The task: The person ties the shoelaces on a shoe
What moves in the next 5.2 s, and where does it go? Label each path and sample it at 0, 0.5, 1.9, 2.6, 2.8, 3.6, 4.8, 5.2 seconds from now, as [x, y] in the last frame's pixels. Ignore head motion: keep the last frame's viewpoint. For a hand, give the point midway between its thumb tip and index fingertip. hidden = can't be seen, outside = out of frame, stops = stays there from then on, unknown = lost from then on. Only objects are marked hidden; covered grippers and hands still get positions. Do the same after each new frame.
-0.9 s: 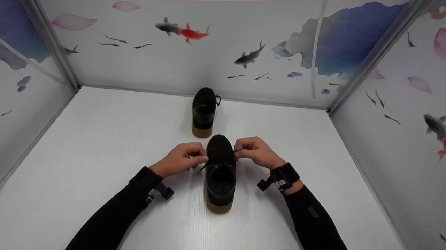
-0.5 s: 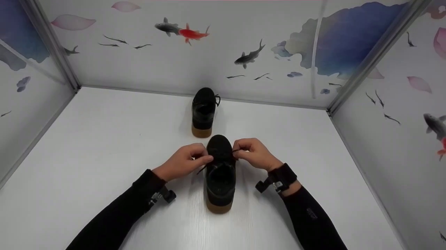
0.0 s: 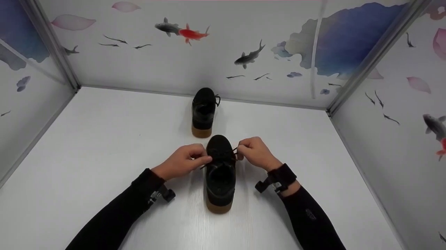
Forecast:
left hand: [210, 162] [215, 160] [216, 162] [207, 162] [206, 162] [208, 159] [215, 170] [216, 171]
right hand: [242, 155] [236, 154] [238, 155] [243, 157] [245, 157] [242, 162] [236, 174] [236, 175]

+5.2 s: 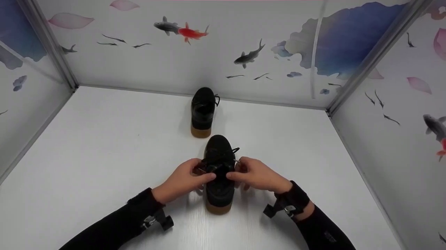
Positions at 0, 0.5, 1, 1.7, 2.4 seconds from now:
black lace-up shoe with tan sole: [220, 174] [221, 174] [225, 161] [232, 126] [231, 113]
left hand: [215, 172] [217, 172] [222, 159] [228, 125] [231, 113]
right hand: [235, 175] [238, 175] [241, 162] [247, 128] [245, 114]

